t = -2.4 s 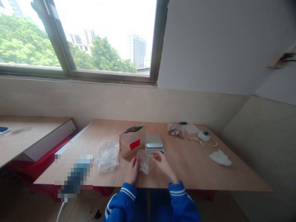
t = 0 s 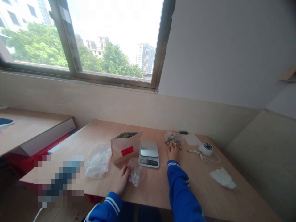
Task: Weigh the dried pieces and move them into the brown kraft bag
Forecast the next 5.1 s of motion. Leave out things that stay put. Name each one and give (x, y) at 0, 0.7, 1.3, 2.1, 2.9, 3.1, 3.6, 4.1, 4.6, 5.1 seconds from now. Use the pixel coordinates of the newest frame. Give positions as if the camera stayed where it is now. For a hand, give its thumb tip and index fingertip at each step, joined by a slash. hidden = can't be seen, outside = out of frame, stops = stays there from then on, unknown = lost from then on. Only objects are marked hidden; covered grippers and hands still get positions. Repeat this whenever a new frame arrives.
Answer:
empty clear zip bag: (136, 172) (114, 173) (100, 159) (97, 161) stops
clear zip bag of dried pieces: (174, 142) (170, 152) (170, 152) (170, 154) (143, 176) (138, 184) (126, 179) (128, 174) (138, 172) (133, 165)
left hand: (131, 166)/(131, 168) (105, 169)/(108, 170) (104, 153)/(103, 150) (112, 157)/(111, 152) (136, 178)/(137, 176) (135, 179)/(131, 183) (133, 174)/(128, 181) (135, 181)/(132, 187) (139, 179)/(139, 166) (138, 172)/(138, 168)
right hand: (169, 147)/(170, 145) (169, 155)/(169, 156) (169, 156)/(169, 157) (171, 155)/(171, 156) (149, 164)/(151, 166) (147, 166)/(150, 167) (129, 180)/(131, 180) (143, 170)/(143, 172) (148, 160)/(148, 159) (135, 166)/(135, 157)

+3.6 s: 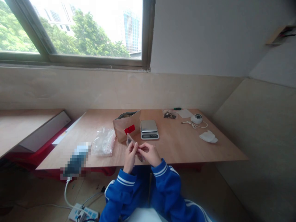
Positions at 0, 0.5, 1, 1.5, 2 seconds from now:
clear zip bag of dried pieces: (135, 147) (135, 144) (143, 143) (138, 139) (138, 139)
left hand: (139, 144)/(136, 150) (141, 149)/(140, 154) (144, 148)/(142, 140) (142, 144)/(141, 142) (142, 144)/(143, 142)
right hand: (137, 150)/(138, 150) (146, 141)/(147, 143) (150, 133)/(150, 133) (139, 140)/(138, 133) (141, 139)/(142, 134)

